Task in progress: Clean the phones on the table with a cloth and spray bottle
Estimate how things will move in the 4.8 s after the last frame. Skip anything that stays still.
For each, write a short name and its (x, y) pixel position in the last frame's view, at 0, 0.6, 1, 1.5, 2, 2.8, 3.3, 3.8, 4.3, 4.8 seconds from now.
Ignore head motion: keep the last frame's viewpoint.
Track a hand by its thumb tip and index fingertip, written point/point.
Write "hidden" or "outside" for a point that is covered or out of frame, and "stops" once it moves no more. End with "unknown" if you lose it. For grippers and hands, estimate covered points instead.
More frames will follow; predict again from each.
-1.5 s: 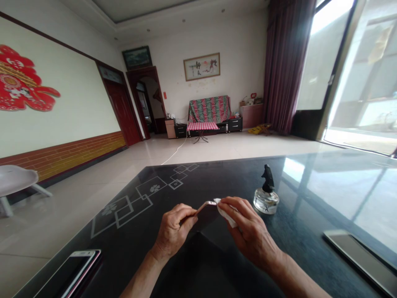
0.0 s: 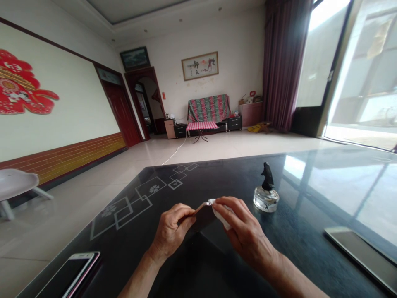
white phone with rose-gold back: (202, 218) (199, 219) (202, 216) (201, 214) (202, 219) (200, 212) (197, 211) (198, 207) (192, 215) (197, 207)
white cloth: (220, 215) (212, 217) (221, 215) (224, 213) (217, 217) (223, 210) (212, 205) (192, 233) (194, 200) (191, 232)
left hand: (195, 217)/(197, 216) (198, 219)/(200, 217) (192, 216)/(195, 215) (190, 214)/(192, 215) (196, 218)/(199, 217) (190, 213)/(192, 213) (189, 210)/(191, 211) stops
right hand: (228, 217)/(212, 207) (229, 222)/(206, 213) (231, 219)/(215, 208) (233, 215)/(219, 204) (228, 221)/(210, 208) (230, 215)/(216, 202) (219, 210)/(204, 198) (193, 238)/(187, 238) (199, 207)/(187, 199) (188, 239)/(187, 241)

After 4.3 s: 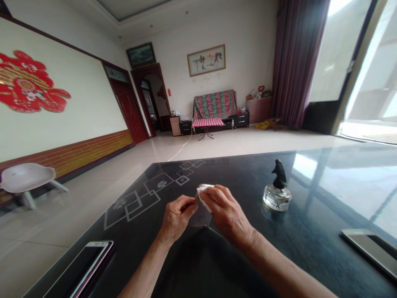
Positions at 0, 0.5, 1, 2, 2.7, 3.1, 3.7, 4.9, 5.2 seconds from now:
white phone with rose-gold back: (202, 210) (207, 203) (205, 203) (205, 200) (204, 206) (205, 207) (206, 207) (205, 204) (207, 201)
white cloth: (204, 195) (200, 227) (219, 219) (202, 213) (222, 196) (225, 201) (220, 205) (222, 204) (207, 224)
right hand: (210, 203)/(197, 194) (198, 234)/(196, 236) (210, 231)/(206, 231) (198, 227)/(192, 225) (231, 200)/(217, 191) (229, 201)/(217, 190) (223, 203)/(208, 197) (228, 207)/(214, 196) (215, 229)/(199, 225)

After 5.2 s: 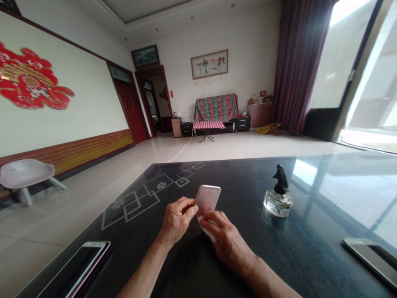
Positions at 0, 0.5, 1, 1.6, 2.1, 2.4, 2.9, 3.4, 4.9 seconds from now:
white phone with rose-gold back: (207, 204) (217, 210) (226, 266) (229, 261) (230, 260) (227, 257) stops
white cloth: (206, 228) (242, 205) (251, 240) (255, 236) (259, 224) (259, 226) (258, 224) (255, 229) (255, 229)
left hand: (196, 207)/(199, 207) (205, 213)/(209, 213) (220, 279)/(225, 280) (225, 278)/(223, 294) (209, 230)/(212, 235) (200, 230)/(204, 236) (203, 230)/(206, 235) (202, 229)/(206, 235) (198, 232)/(206, 230)
right hand: (215, 234)/(198, 228) (242, 194)/(239, 190) (249, 233)/(244, 225) (255, 231)/(250, 222) (261, 227)/(258, 215) (268, 223)/(269, 211) (262, 227)/(257, 222) (260, 219)/(261, 211) (267, 287)/(267, 283)

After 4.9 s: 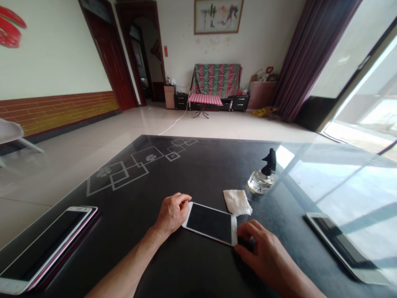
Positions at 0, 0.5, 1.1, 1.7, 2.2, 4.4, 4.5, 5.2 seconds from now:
white phone with rose-gold back: (210, 223) (216, 241) (222, 252) (238, 261) (281, 274) (356, 250) (369, 256) hidden
left hand: (185, 202)/(192, 202) (191, 215)/(200, 219) (202, 278)/(204, 241) (209, 279)/(213, 243) (245, 289)/(237, 240) (324, 253)/(330, 251) (326, 253)/(332, 253) (177, 222)/(183, 219)
right hand: (239, 245)/(239, 242) (247, 249)/(242, 244) (250, 247)/(245, 245) (260, 248)/(260, 248) (273, 230)/(279, 245) (313, 204)/(313, 201) unknown

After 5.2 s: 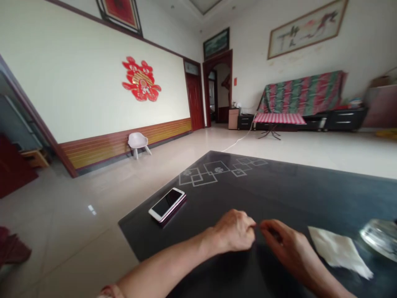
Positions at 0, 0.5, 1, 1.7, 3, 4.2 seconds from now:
white cloth: (338, 250) (338, 250) (338, 250) (338, 250) (338, 250) (330, 234)
white phone with black screen: (167, 203) (170, 201) (172, 202) (272, 252) (278, 248) (283, 249)
left hand: (250, 228)/(256, 230) (168, 215)/(161, 198) (168, 216)/(165, 198) (250, 263)/(258, 227) (248, 250)/(256, 218) (299, 225)/(294, 215)
right hand: (264, 233)/(262, 233) (188, 197)/(184, 191) (191, 199)/(188, 195) (306, 283)/(287, 242) (356, 249)/(342, 236) (355, 239)/(329, 227)

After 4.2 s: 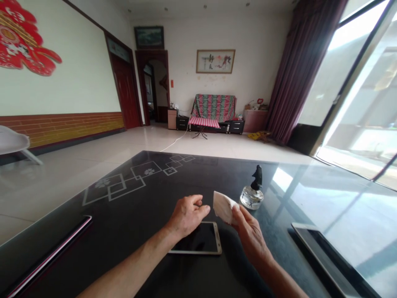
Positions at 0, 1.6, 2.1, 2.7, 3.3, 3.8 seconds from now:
white cloth: (225, 207) (217, 205) (203, 194) stops
clear spray bottle with black trigger: (252, 192) (253, 192) (242, 207) (225, 232) (231, 232) (232, 235)
left hand: (207, 208)/(205, 200) (210, 199)/(213, 200) (196, 190)/(199, 188) (196, 187)/(200, 185) (198, 190)/(202, 187) (200, 188)/(202, 186)
right hand: (234, 207)/(224, 202) (248, 182)/(255, 168) (236, 195)/(233, 180) (216, 220)/(207, 208) (221, 215)/(215, 206) (221, 222)/(211, 211)

